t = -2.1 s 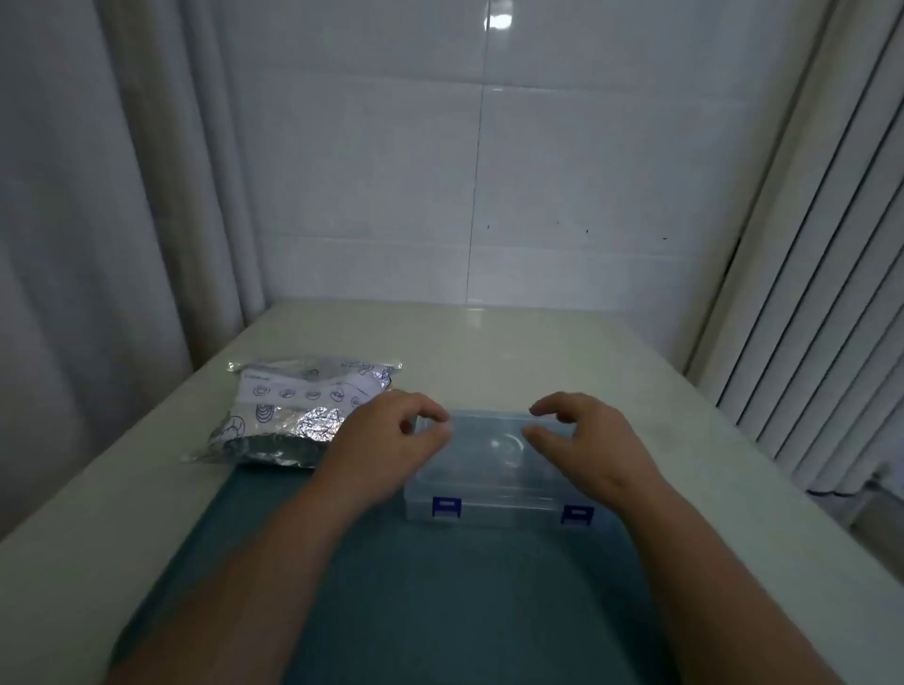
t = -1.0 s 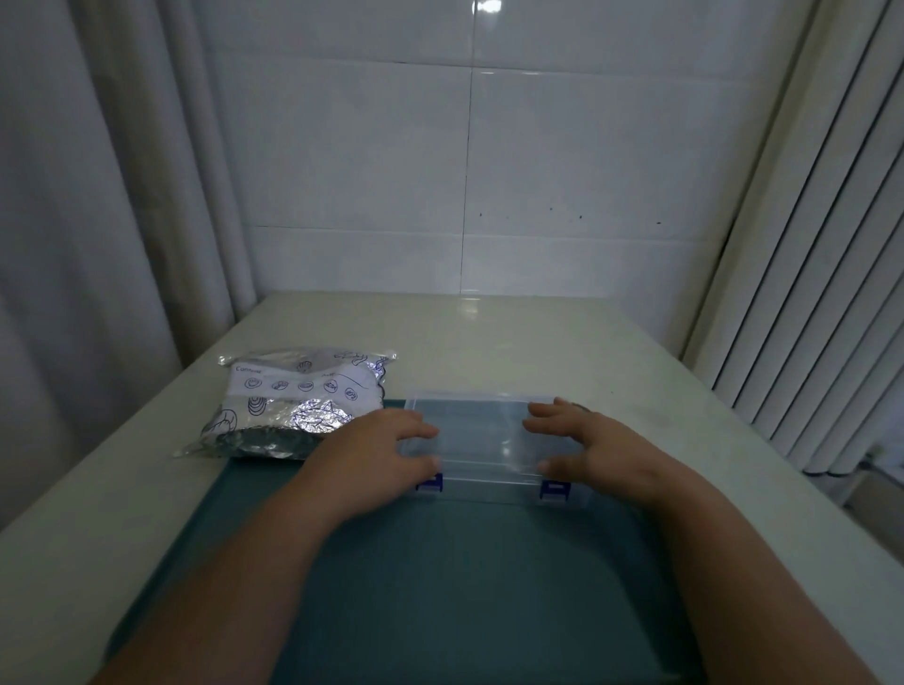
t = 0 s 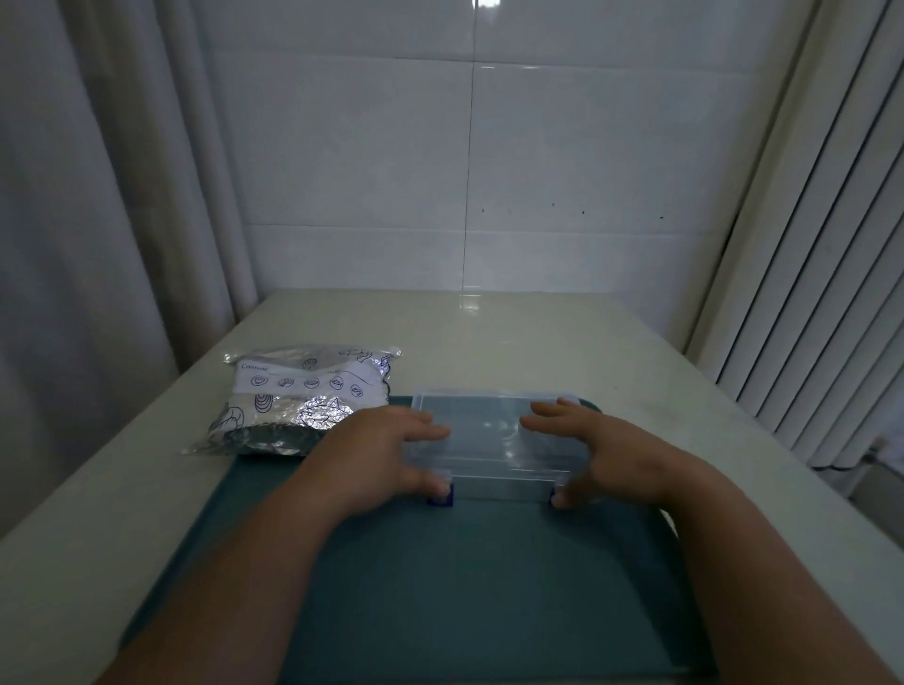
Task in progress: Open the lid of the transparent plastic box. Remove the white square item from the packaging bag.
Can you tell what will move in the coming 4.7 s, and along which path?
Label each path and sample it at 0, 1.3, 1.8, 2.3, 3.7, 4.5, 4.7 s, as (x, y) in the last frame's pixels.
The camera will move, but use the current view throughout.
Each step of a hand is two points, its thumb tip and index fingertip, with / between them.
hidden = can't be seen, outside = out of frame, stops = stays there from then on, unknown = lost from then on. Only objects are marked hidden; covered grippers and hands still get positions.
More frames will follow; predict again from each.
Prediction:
transparent plastic box with hinged lid: (499, 445) (479, 435) stops
silver foil packaging bag: (301, 400) (301, 400) (301, 400) (314, 402) (421, 333) (362, 347) (347, 354)
left hand: (453, 487)/(453, 419) (428, 428)/(434, 370) (352, 374)/(352, 354) (287, 384)/(256, 376) (379, 370)/(342, 327) (465, 378)/(459, 343) (477, 374)/(475, 357)
right hand: (548, 495)/(517, 410) (549, 419)/(540, 390) (564, 420)/(551, 419) (480, 407)/(474, 394) (529, 344)/(522, 328) (496, 362)/(512, 345) (484, 373)/(508, 353)

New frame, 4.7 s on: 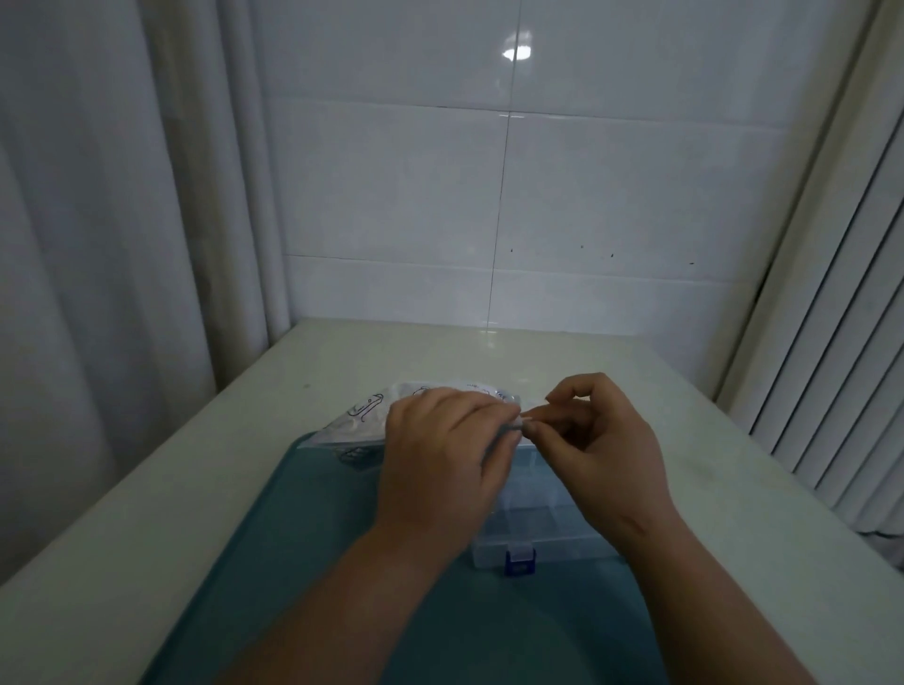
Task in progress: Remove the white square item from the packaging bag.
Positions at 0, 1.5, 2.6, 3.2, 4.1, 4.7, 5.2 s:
silver foil packaging bag: (403, 411) (455, 405) (382, 433) (368, 434) (374, 416) (370, 411) (375, 400)
loose pile of white square pads: hidden hidden hidden hidden (338, 536) (331, 530) (339, 503)
left hand: (516, 425)/(513, 406) (352, 390)/(391, 409) (327, 371)/(342, 391) (325, 380)/(329, 377) (324, 360)/(333, 371) (312, 364)/(322, 384) (317, 423)/(327, 399)
right hand: (522, 423)/(549, 405) (562, 418)/(551, 416) (432, 416)/(442, 430) (416, 407)/(431, 397) (426, 405)/(438, 420) (410, 420)/(432, 384) (452, 443)/(431, 437)

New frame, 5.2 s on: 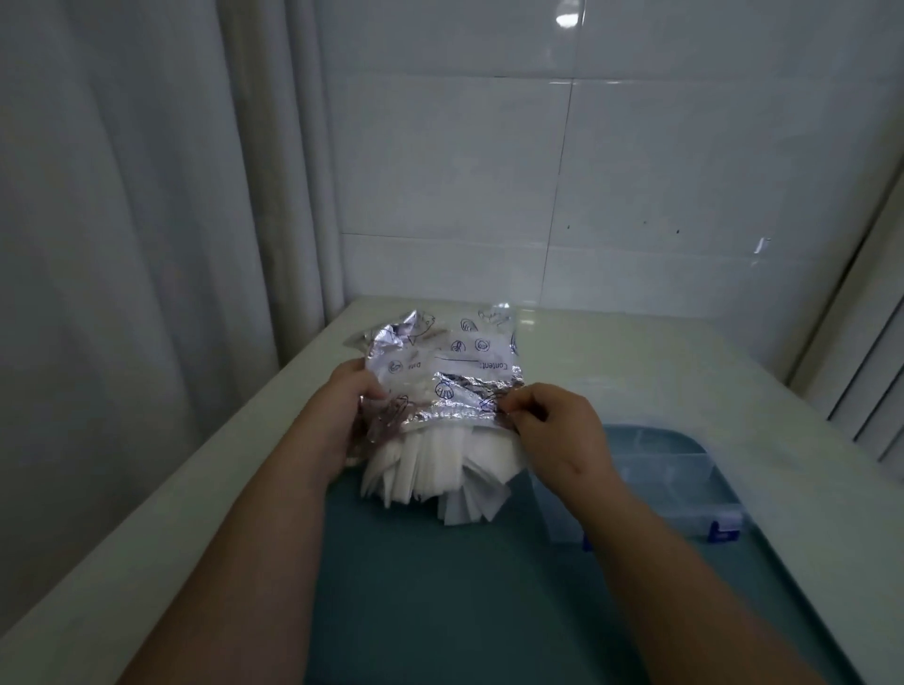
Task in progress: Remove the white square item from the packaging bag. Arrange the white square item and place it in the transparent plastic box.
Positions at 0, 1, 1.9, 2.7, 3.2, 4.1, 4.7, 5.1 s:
silver foil packaging bag: (441, 373) (448, 387) stops
stack of white square pads: hidden (507, 461) (505, 465) (545, 420) (586, 425) (617, 436) (607, 401) (565, 416)
stack of white square pads: hidden (455, 446) (467, 450) (453, 442) (463, 447) (463, 416) (539, 412) (528, 424)
loose pile of white square pads: (424, 466) (387, 526) stops
left hand: (386, 393)/(393, 372) (408, 379)/(400, 381) (476, 468)/(450, 448) (419, 450)/(438, 425) (474, 473)/(454, 425) (473, 416)/(482, 372) (537, 408)/(538, 373) (546, 424)/(540, 382)
right hand: (517, 418)/(497, 411) (526, 410)/(515, 407) (500, 476)/(497, 440) (540, 426)/(548, 395) (576, 426)/(585, 397) (611, 428)/(611, 421) (608, 405)/(604, 385) (562, 416)/(574, 393)

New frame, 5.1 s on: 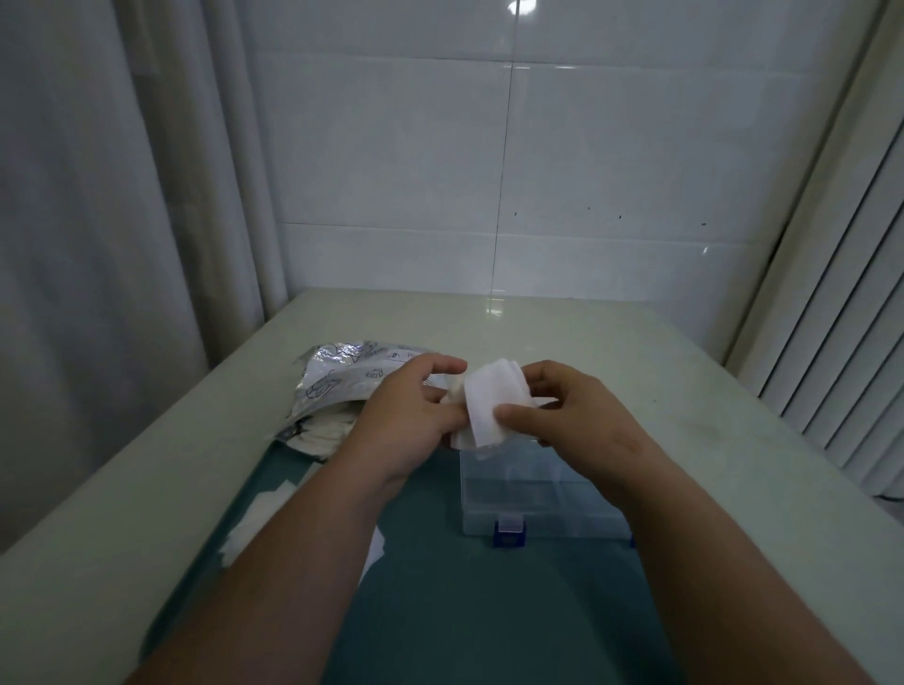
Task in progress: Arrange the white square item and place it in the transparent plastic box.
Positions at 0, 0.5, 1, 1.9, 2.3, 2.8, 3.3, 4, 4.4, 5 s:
stack of white square pads: (496, 401) (482, 411) (485, 430) (488, 432) (490, 413) (487, 392) (461, 397) (517, 400) (530, 404) (521, 417)
left hand: (478, 410)/(472, 369) (458, 339)/(475, 362) (456, 384)/(467, 394) (453, 382)/(475, 385) (438, 360)/(475, 375) (453, 349)/(500, 366) (483, 367)/(471, 351) (472, 385)/(491, 369) (469, 399)/(487, 375) (472, 402)/(491, 411)
right hand: (492, 402)/(505, 377) (479, 434)/(489, 400) (470, 453)/(487, 403) (470, 455)/(483, 395) (474, 430)/(496, 383) (497, 402)/(486, 383) (491, 408)/(515, 403) (502, 400)/(518, 385) (515, 406)/(509, 379) (507, 418)/(495, 412)

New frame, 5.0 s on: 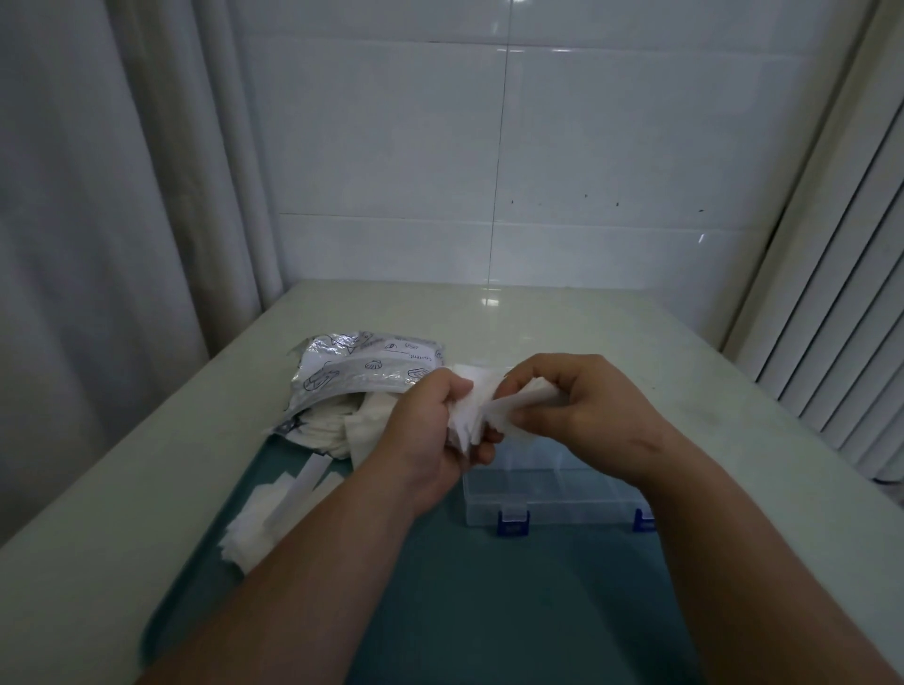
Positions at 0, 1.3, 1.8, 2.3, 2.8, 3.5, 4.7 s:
stack of white square pads: (523, 405) (524, 400) (533, 399) (559, 399) (554, 381) (547, 392) (539, 426)
stack of white square pads: (470, 404) (472, 397) (471, 395) (490, 399) (500, 399) (498, 393) (490, 379)
left hand: (472, 391)/(492, 400) (479, 367)/(480, 373) (457, 372)/(468, 367) (477, 371)/(484, 380) (485, 401)/(507, 376) (491, 399)/(512, 370) (478, 396)/(474, 361)
right hand: (508, 406)/(497, 400) (508, 396)/(494, 388) (518, 396)/(509, 386) (538, 398)/(530, 388) (543, 387)/(531, 377) (534, 387)/(523, 370) (518, 410)/(506, 401)

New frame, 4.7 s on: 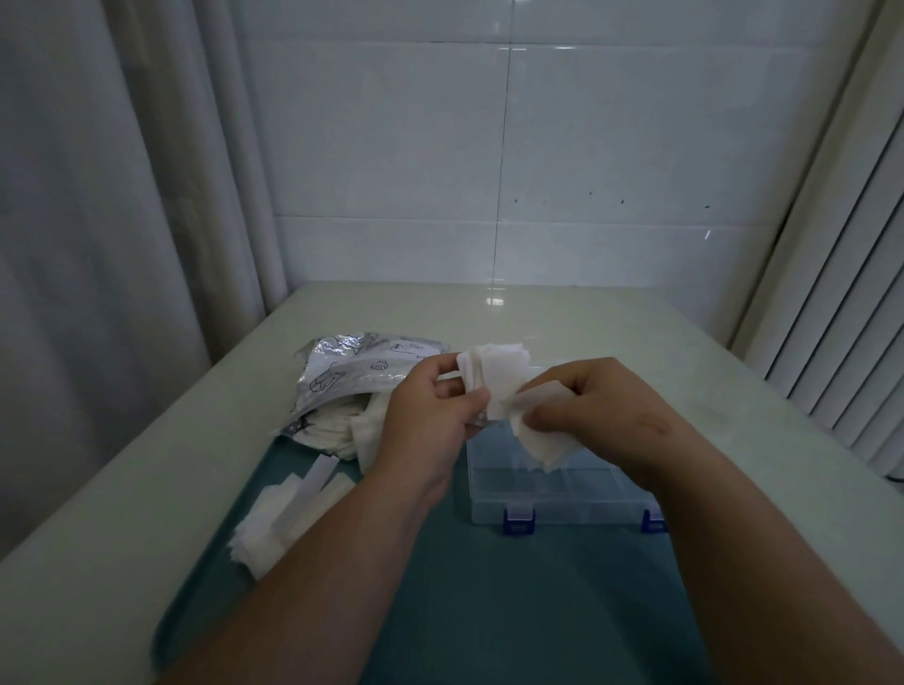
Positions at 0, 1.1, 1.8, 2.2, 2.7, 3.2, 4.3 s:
stack of white square pads: (545, 425) (548, 389) (539, 376) (541, 378) (549, 392) (546, 382) (538, 397)
stack of white square pads: (496, 379) (486, 385) (502, 403) (496, 393) (487, 380) stops
left hand: (484, 396)/(479, 361) (486, 393)/(484, 366) (497, 402)/(512, 375) (499, 390)/(502, 366) (479, 381)/(474, 352) (482, 377)/(487, 344) (501, 392)/(499, 367)
right hand: (524, 409)/(511, 401) (549, 392)/(527, 361) (549, 367)/(539, 348) (550, 373)/(544, 360) (554, 386)/(540, 373) (551, 375)/(534, 363) (542, 387)/(534, 364)

